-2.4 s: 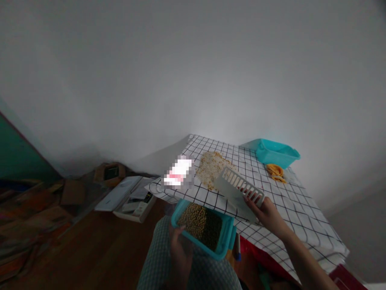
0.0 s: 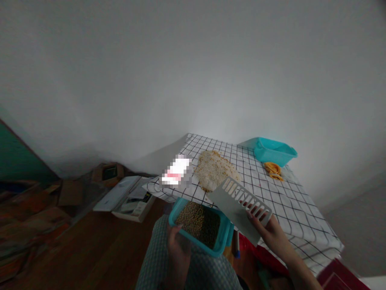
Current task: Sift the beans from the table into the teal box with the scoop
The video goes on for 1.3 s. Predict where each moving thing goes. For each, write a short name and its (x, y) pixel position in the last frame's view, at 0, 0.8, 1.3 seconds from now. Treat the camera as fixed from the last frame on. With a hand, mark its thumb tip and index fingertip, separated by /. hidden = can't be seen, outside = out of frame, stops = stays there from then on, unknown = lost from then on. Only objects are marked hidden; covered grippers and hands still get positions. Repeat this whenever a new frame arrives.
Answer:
grey slotted scoop: (240, 209) (238, 195) (235, 193)
right hand: (248, 212)/(239, 205) (245, 201)/(236, 196) (242, 198)/(235, 200)

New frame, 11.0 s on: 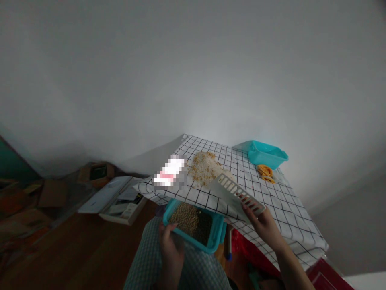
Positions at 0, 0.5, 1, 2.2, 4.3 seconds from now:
grey slotted scoop: (236, 197) (233, 186) (227, 184) (212, 185) (233, 200)
right hand: (242, 203)/(244, 215) (236, 194)/(242, 206) (232, 193)/(235, 205) (220, 190)/(214, 191) (237, 209)/(235, 218)

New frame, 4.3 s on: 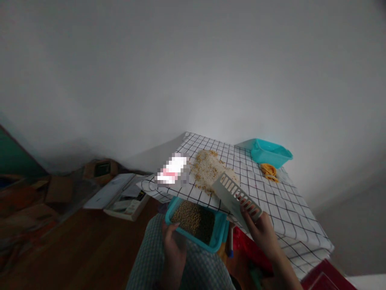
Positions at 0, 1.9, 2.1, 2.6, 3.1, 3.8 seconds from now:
grey slotted scoop: (236, 199) (227, 200) (226, 200) (228, 202) (232, 201) (231, 198)
right hand: (241, 208)/(238, 217) (233, 205)/(225, 205) (231, 207)/(222, 208) (235, 205)/(229, 200) (239, 205)/(232, 203) (235, 201)/(230, 200)

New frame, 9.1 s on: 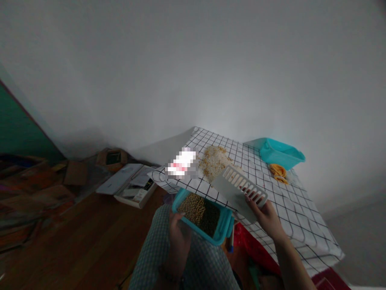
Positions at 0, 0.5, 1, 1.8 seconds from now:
grey slotted scoop: (239, 193) (238, 197) (253, 200) (248, 199)
right hand: (246, 196)/(238, 192) (245, 200)/(236, 195) (261, 204)/(253, 200) (254, 204)/(247, 199)

